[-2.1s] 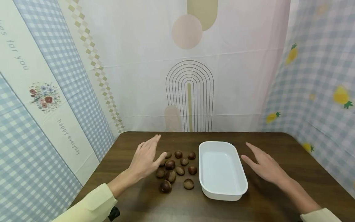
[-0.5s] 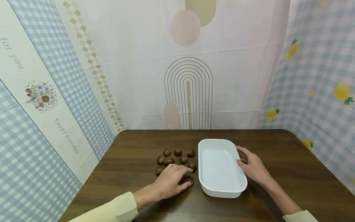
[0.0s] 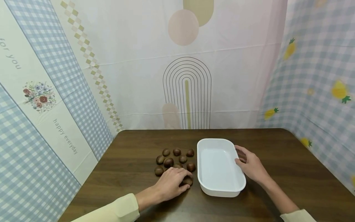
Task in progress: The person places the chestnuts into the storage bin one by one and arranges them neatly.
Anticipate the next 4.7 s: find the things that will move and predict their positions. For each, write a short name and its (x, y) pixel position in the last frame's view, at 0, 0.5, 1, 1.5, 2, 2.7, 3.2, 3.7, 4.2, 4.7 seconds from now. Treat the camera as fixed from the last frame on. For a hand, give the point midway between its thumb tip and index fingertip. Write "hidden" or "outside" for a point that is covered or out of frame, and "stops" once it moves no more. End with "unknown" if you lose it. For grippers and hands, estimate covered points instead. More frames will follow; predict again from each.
light brown chestnut: (188, 181) (188, 181) (186, 177) (186, 160) (203, 159) (225, 174) (231, 183) (232, 186) stops
left hand: (191, 180) (191, 179) (189, 174) (190, 159) (207, 158) (229, 174) (235, 184) (237, 186) (238, 186) (236, 178)

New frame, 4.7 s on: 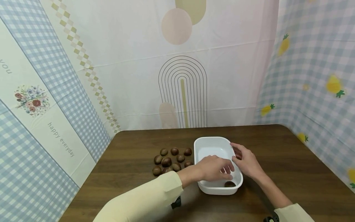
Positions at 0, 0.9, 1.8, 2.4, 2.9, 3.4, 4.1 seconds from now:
left hand: (233, 174) (201, 149) (193, 158) (192, 163) (192, 164) (192, 163) (189, 158)

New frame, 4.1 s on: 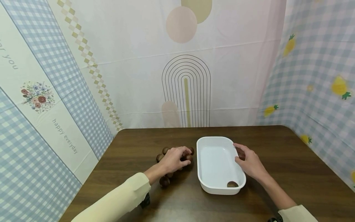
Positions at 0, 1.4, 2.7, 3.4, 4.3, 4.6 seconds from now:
reddish-brown chestnut: (189, 158) (198, 148) (224, 165) (233, 176) stops
left hand: (192, 157) (201, 148) (228, 166) (237, 175) (236, 173) (232, 167)

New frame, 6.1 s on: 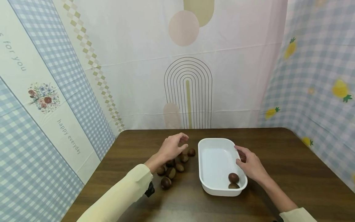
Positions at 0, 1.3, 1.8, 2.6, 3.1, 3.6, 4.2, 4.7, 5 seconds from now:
dark brown chestnut: hidden (179, 151) (179, 151) (182, 143) (190, 138) (204, 147) (215, 158) (223, 165) (228, 169)
left hand: (189, 141) (183, 148) (183, 149) (186, 141) (193, 137) (208, 145) (220, 157) (228, 164) (232, 168)

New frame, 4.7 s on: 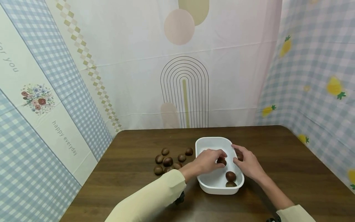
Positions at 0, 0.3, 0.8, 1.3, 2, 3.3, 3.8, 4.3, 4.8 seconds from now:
dark brown chestnut: (221, 162) (226, 165) (229, 168) stops
brown chestnut: (189, 152) (189, 152) (189, 152) (189, 152) hidden (190, 151) (189, 151) (188, 148) (187, 140)
left hand: (226, 161) (231, 164) (233, 164) (228, 160) (208, 141) (193, 148) (193, 149) (191, 146) (191, 139)

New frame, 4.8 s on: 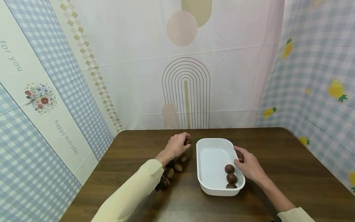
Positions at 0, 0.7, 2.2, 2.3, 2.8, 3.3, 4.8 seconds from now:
brown chestnut: (187, 141) (196, 137) (215, 153) (216, 154) (221, 156) (225, 159) (227, 163)
left hand: (191, 140) (200, 136) (219, 152) (220, 152) (224, 154) (228, 157) (217, 144)

